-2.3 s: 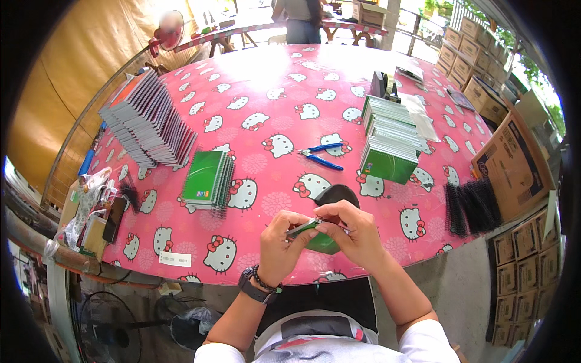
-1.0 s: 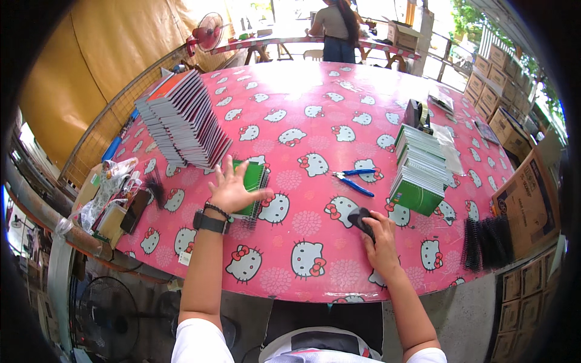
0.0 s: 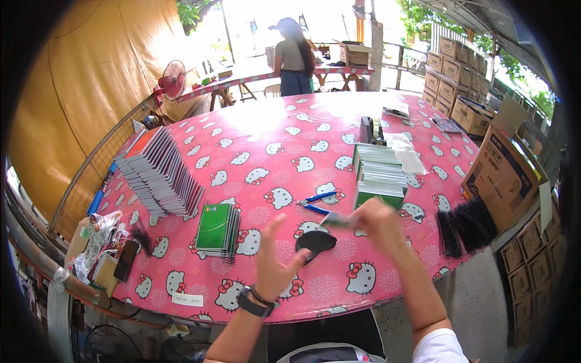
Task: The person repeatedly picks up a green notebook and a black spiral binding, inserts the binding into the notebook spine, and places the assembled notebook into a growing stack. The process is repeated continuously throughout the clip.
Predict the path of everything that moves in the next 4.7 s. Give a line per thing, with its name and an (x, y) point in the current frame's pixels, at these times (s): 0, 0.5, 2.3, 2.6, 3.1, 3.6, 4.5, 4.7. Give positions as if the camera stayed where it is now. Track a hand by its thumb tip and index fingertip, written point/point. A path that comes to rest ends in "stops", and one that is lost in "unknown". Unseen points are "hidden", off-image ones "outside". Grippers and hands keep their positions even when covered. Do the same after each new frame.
black curved rubber pad: (314, 243) (314, 243) (314, 243) (314, 243) (314, 243) (314, 243) (330, 246) (324, 252)
green notebook: (338, 221) (303, 277) (300, 278) (305, 274) (301, 276) (304, 277) (302, 282) (299, 285)
black spiral binding coil: hidden hidden hidden (363, 263) (349, 268) (349, 278) (352, 295) (350, 294)
left hand: (305, 247)/(287, 222) (291, 276)/(282, 267) (314, 283)/(321, 274) (321, 278)/(325, 269) (320, 278)/(322, 271) (331, 288)/(328, 273) (331, 293)/(327, 283) (325, 292)/(322, 284)
right hand: (355, 226)/(355, 218) (330, 274)/(334, 267) (427, 214)/(425, 209) (355, 267)/(349, 260) (343, 275)/(338, 268) (339, 282)/(332, 268) (331, 272)/(320, 241) (324, 274)/(320, 240)

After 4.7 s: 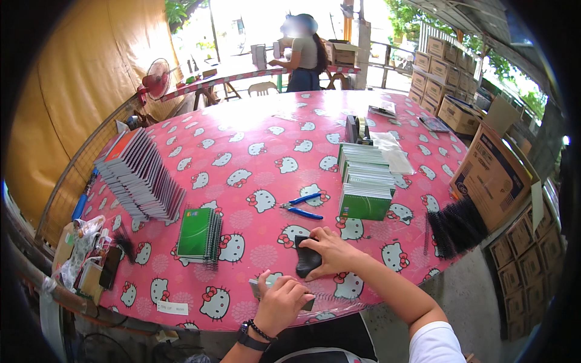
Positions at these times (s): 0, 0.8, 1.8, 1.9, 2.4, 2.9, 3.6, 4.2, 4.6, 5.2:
black curved rubber pad: (307, 257) (320, 292) (292, 275) (294, 275) (304, 251) (299, 248) (297, 252) (286, 247) stops
green notebook: (282, 293) (283, 295) (293, 292) (292, 292) (300, 289) (293, 290) (183, 230) (196, 229) stops
green notebook: (365, 207) (365, 207) (365, 207) (365, 207) (365, 207) (365, 207) (365, 207) (359, 205) (327, 223) (302, 287)
black spiral binding coil: (336, 300) (332, 302) (295, 291) (301, 292) (299, 283) (298, 281) (198, 230) (210, 233) stops
left hand: (310, 299)/(306, 291) (297, 300)/(291, 291) (291, 296)/(271, 284) (292, 296)/(271, 284) (291, 289)/(274, 279) (290, 285)/(282, 277) (173, 241)/(163, 232) (188, 249)/(172, 240) (262, 266)/(240, 246) (295, 288)/(306, 276)
right hand: (308, 279)/(303, 245) (318, 295)/(309, 281) (301, 280)/(292, 277) (296, 279)/(288, 276) (294, 266)/(296, 241) (287, 286)/(291, 274) (302, 269)/(297, 238) (356, 203)/(357, 194) (339, 222)/(338, 218) (319, 286)/(321, 272)

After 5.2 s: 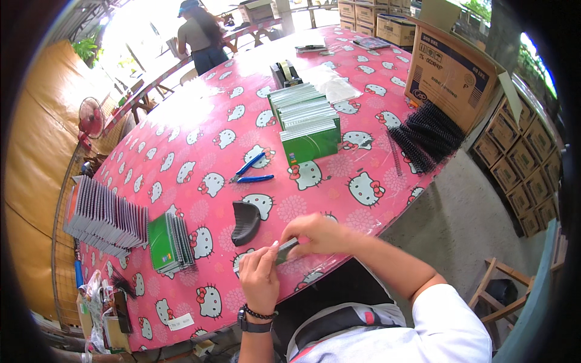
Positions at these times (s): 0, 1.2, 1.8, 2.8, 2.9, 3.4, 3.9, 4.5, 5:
green notebook: (276, 256) (248, 258) (247, 260) (249, 260) (249, 260) (250, 260) (251, 261) (246, 261) (243, 261)
black spiral binding coil: hidden (297, 230) (294, 232) (297, 240) (297, 240) (297, 245) (295, 246) (289, 248) (284, 244)
right hand: (294, 249)/(290, 234) (301, 236)/(288, 232) (298, 237)/(283, 236) (295, 250)/(283, 242) (295, 250)/(284, 242) (291, 250)/(285, 243) (286, 257)/(278, 246) (280, 251)/(275, 243) (278, 249)/(260, 232)

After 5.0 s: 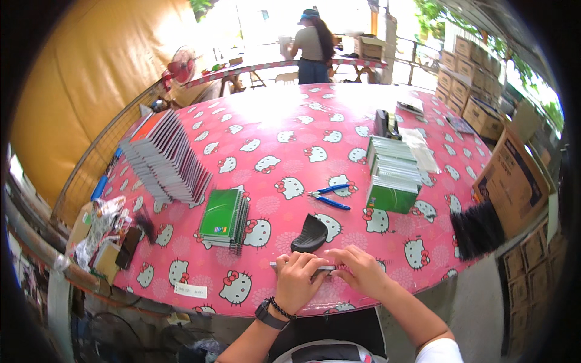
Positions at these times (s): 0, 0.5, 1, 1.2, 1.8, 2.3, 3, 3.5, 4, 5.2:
black curved rubber pad: (310, 235) (310, 235) (313, 235) (312, 235) (304, 241) (346, 254) (345, 266) (343, 260) (336, 254) (323, 236)
green notebook: (302, 267) (305, 270) (308, 270) (308, 270) (306, 269) (307, 272) (313, 275) (319, 270) (321, 272) (324, 273)
black spiral binding coil: (343, 269) (355, 275) (361, 278) (367, 275) (363, 288) (351, 284) (348, 287) (342, 276) (337, 275) (328, 263)
left hand: (328, 273)/(326, 263) (336, 277)/(333, 269) (330, 269)/(329, 269) (327, 266)/(327, 264) (332, 280)/(332, 270) (323, 283)/(318, 273) (321, 277)/(306, 254) (316, 272)/(299, 258) (319, 273)/(302, 258) (323, 269)/(316, 262)
right hand: (335, 270)/(330, 249) (327, 239)/(326, 220) (322, 249)/(324, 233) (314, 252)/(314, 224) (313, 251)/(303, 232) (348, 266)/(341, 255) (347, 275)/(342, 267) (348, 267)/(340, 261) (336, 260)/(332, 255) (317, 268)/(323, 256)

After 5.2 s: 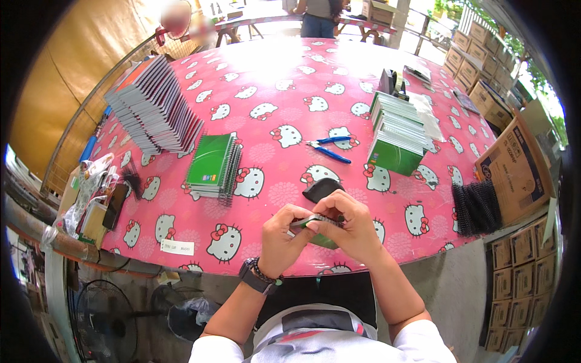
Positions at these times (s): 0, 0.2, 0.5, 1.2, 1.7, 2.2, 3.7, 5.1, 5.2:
green notebook: (318, 231) (318, 240) (312, 230) (212, 158) stops
green notebook: (394, 158) (394, 158) (394, 158) (394, 158) (390, 158) (300, 236) (307, 234) stops
black spiral binding coil: (322, 220) (318, 225) (313, 216) (228, 162) stops
black spiral binding coil: hidden hidden hidden hidden hidden hidden (455, 200) (363, 233) (362, 233)
left hand: (316, 226)/(309, 217) (322, 231)/(312, 222) (299, 216)/(294, 212) (230, 180)/(219, 141) (288, 183)/(266, 136) (298, 237)/(294, 213) (323, 237)/(334, 228) (329, 237)/(333, 227) (329, 237)/(333, 228)
right hand: (310, 224)/(317, 212) (317, 231)/(325, 217) (311, 236)/(316, 200) (332, 193)/(333, 174) (384, 161)/(384, 152) (319, 242)/(324, 233) (453, 194)/(456, 192) (351, 239)/(349, 229) (353, 239)/(350, 230)

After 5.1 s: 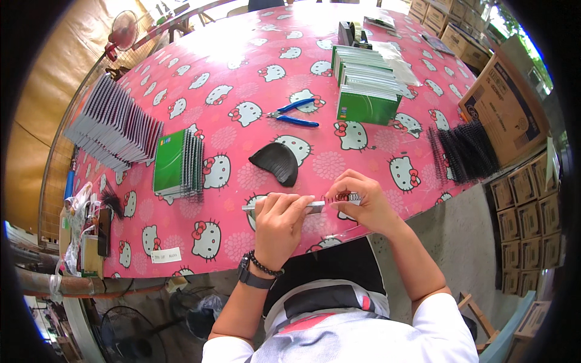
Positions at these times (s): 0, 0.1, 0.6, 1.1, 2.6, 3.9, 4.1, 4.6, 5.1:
black curved rubber pad: (276, 162) (276, 162) (276, 162) (276, 162) (323, 194) (307, 187) (302, 186) (322, 152) (318, 151)
green notebook: (284, 208) (283, 208) (282, 205) (282, 206) (281, 213) (302, 203) (301, 204) (308, 201) (292, 199)
black spiral binding coil: (344, 197) (343, 197) (342, 200) (341, 201) (343, 226) (316, 202) (316, 203) (307, 193) (300, 187)
left hand: (308, 208)/(309, 197) (308, 208)/(310, 198) (307, 206)/(310, 197) (311, 209)/(310, 193) (296, 221)/(287, 212) (296, 207)/(276, 197) (297, 208)/(277, 198) (296, 202)/(277, 192) (293, 197)/(282, 191)
right hand: (333, 205)/(328, 196) (335, 206)/(329, 196) (339, 207)/(330, 200) (333, 204)/(323, 187) (333, 214)/(320, 198) (310, 192)/(301, 184) (297, 192)/(292, 181) (312, 168)/(317, 138) (289, 198)/(292, 180)

